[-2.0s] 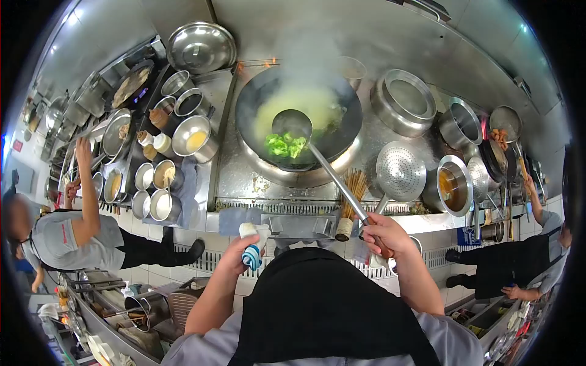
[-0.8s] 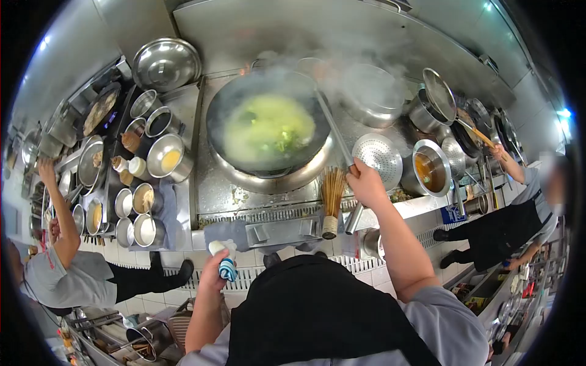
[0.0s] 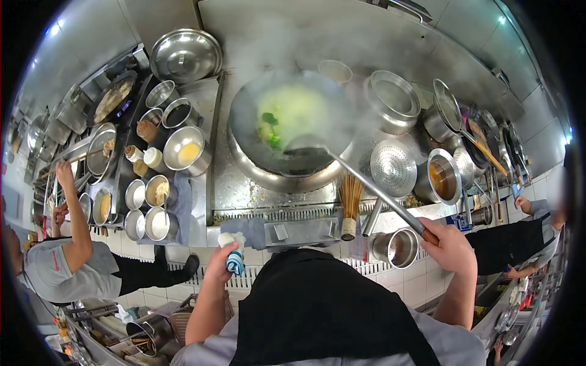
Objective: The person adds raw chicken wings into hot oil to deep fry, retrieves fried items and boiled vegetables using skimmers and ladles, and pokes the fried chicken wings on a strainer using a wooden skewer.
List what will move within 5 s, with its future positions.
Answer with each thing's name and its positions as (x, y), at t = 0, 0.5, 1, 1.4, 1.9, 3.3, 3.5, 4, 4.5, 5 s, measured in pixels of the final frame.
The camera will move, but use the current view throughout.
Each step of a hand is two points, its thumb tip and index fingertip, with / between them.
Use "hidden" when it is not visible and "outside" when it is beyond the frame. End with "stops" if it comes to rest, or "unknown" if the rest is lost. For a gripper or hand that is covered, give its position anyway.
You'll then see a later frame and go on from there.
long steel ladle with wooden grip: (355, 174) (334, 130) (345, 131) (363, 147) (360, 160) (360, 105) (380, 110) (408, 124) (434, 131) (445, 135)
blue and white towel: (233, 256) (224, 249) (258, 231) (292, 184) (291, 186) (323, 236) (335, 237) (363, 223) (385, 208) (373, 214)
black wok: (291, 124) (291, 124) (291, 124) (292, 121) (291, 120) (316, 154) (328, 156) (364, 151) (387, 136) (383, 123)
broccoli florets: (271, 131) (271, 131) (271, 131) (271, 131) (271, 131) (333, 171) (341, 164) (372, 168) (399, 174) (392, 174)
left hand: (233, 241)/(237, 239) (227, 232)/(232, 230) (247, 211)/(267, 218) (279, 165)/(298, 176) (283, 166)/(294, 176) (319, 222)/(318, 225) (332, 222)/(331, 227) (363, 209)/(363, 204) (384, 191)/(384, 186) (374, 198)/(365, 186)
right hand: (425, 244)/(421, 218) (352, 189)/(356, 177) (361, 194)/(364, 185) (381, 224)/(387, 210) (395, 235)/(401, 217) (412, 141)/(412, 145) (428, 152)/(426, 151) (437, 168)/(437, 168) (453, 176)/(452, 177) (460, 186)/(459, 187)

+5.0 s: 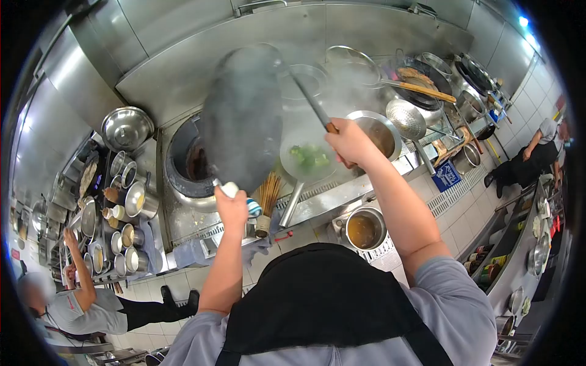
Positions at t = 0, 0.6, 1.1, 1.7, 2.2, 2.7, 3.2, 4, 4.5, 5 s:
long steel ladle with wooden grip: (307, 96) (260, 138) (275, 170) (270, 182) stops
blue and white towel: (249, 205) (194, 202) (192, 258) hidden hidden hidden hidden hidden hidden hidden
black wok: (244, 121) (190, 155) (204, 143) stops
wooden skewer: hidden hidden hidden hidden hidden hidden (511, 143) (418, 94) (444, 140) (444, 143)
left hand: (240, 190)/(230, 182) (185, 193)/(188, 194) (194, 243)/(182, 239) (330, 251)/(316, 239) (384, 241)/(378, 234) (451, 204)/(447, 201) (515, 145)/(519, 150) (423, 98)/(419, 102) (447, 148)/(445, 150) (444, 145)/(437, 144)
right hand: (329, 138)/(331, 139) (263, 190)/(269, 183) (267, 222)/(277, 203) (400, 293)/(401, 278) unknown

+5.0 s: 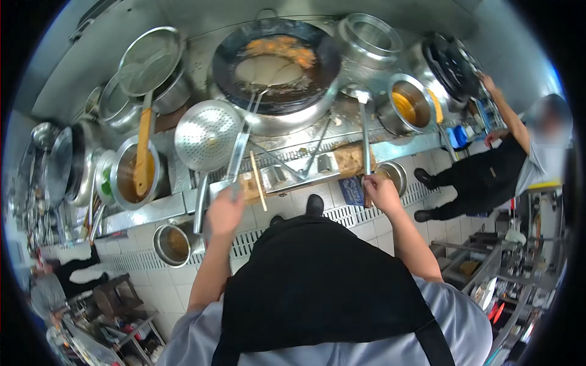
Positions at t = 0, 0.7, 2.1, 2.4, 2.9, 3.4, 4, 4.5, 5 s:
mesh strainer with wooden handle: (148, 91) (148, 91) (217, 31) (235, 48) (235, 53) (234, 50) (238, 55) (235, 60) (247, 58)
long steel ladle with wooden grip: (364, 137) (370, 126) (337, 59) (312, 71) (287, 61) (316, 55) (287, 68) (319, 68) (312, 73)
left hand: (236, 193)/(227, 188) (150, 210)/(158, 211) (188, 109)/(185, 97) (216, 115)/(210, 104) (231, 104)/(229, 105) (223, 103)/(219, 100) (231, 101)/(228, 100) (219, 101)/(219, 104) (242, 99)/(241, 102)
right hand: (365, 183)/(368, 181) (371, 177)/(376, 172) (348, 91)/(349, 96) (309, 99)/(311, 111) (275, 81)/(274, 85) (329, 85)/(336, 95) (279, 83)/(279, 86) (322, 108)/(323, 113) (303, 92)/(303, 96)

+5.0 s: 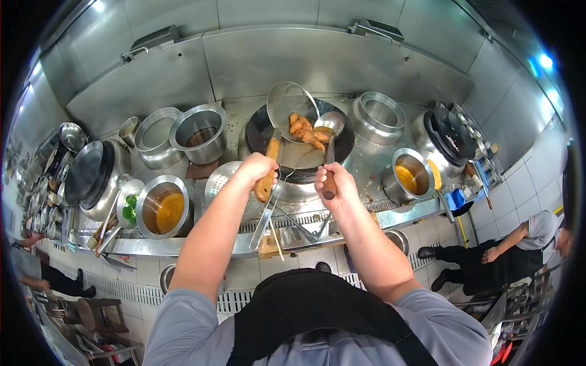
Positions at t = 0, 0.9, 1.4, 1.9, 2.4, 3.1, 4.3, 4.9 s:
mesh strainer with wooden handle: (280, 131) (271, 134) (247, 128) (248, 134) (246, 134) (193, 176) (175, 151) (186, 144)
long steel ladle with wooden grip: (331, 149) (353, 147) (340, 151) (335, 158) (337, 159) (325, 136) (370, 200) (373, 206)
fried chicken wings: (307, 131) (299, 121) (276, 115) (278, 121) (276, 122) (229, 142) (235, 197) (235, 197)
left hand: (277, 165)/(275, 167) (257, 166)/(258, 168) (238, 173)/(238, 170) (238, 178)/(238, 176) (236, 180)/(236, 178) (178, 251)/(182, 246) (174, 216)/(176, 213) (167, 201)/(158, 194)
right hand: (325, 165)/(325, 168) (362, 181)/(363, 186) (356, 172)/(347, 175) (355, 189)/(348, 190) (363, 185)/(352, 186) (349, 188)/(342, 182) (369, 245)/(379, 228) (280, 226)/(285, 225)

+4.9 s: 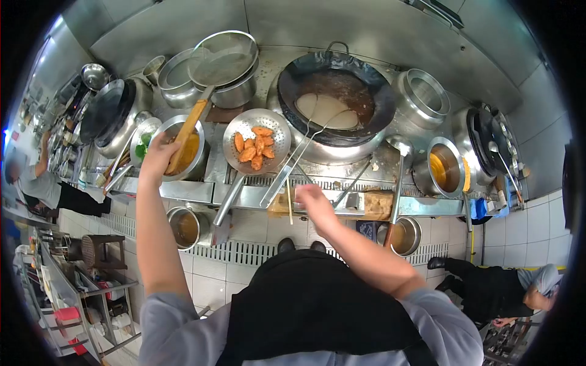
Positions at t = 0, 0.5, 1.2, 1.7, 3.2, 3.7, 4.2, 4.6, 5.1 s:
wooden skewer: (289, 201) (289, 201) (289, 201) (289, 201) (289, 201) (286, 193) (252, 147) (242, 149) (244, 148)
fine mesh skimmer with wire handle: (317, 126) (351, 120) (379, 110) (368, 110) (355, 111) stops
fried chicken wings: (255, 147) (255, 147) (255, 147) (255, 147) (255, 147) (255, 147) (255, 147) (255, 147) (249, 159)
perforated steel skimmer: (256, 144) (256, 144) (256, 144) (256, 144) (256, 144) (256, 144) (251, 156) stops
left hand: (176, 143)/(169, 134) (213, 211)/(205, 200) (253, 219)/(251, 211) (204, 219)/(205, 212) (224, 214)/(212, 202) (219, 221)/(210, 208) (217, 223)/(211, 212) (227, 175)/(224, 166) (241, 169)/(233, 160)
right hand: (296, 188)/(301, 188) (388, 175)/(389, 188) (452, 177)/(452, 177) (413, 182)/(415, 188) (287, 211)/(286, 210) (284, 211)/(283, 208) (241, 149)/(244, 147) (234, 145)/(237, 145) (237, 146)/(239, 146)

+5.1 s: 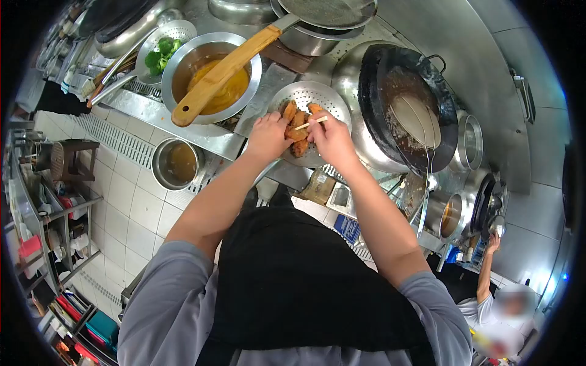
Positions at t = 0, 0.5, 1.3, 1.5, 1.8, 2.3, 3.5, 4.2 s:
wooden skewer: (311, 123) (323, 121) (314, 125) (312, 123) (312, 124) (321, 114) (338, 132) (328, 135)
fried chicken wings: (300, 128) (306, 127) (301, 129) (300, 128) (300, 128) (301, 128) (306, 114) (305, 119)
left hand: (291, 140)/(286, 124) (289, 136)/(287, 124) (275, 134)/(276, 125) (280, 130)/(280, 121) (279, 132)/(278, 123) (280, 132)/(280, 121) (301, 146)/(301, 120) (280, 141)/(284, 118)
right hand: (312, 123)/(312, 122) (326, 119)/(326, 119) (322, 123)/(321, 123) (316, 122)/(315, 122) (318, 122)/(315, 123) (331, 111)/(328, 112) (345, 130)/(342, 132) (338, 132)/(334, 134)

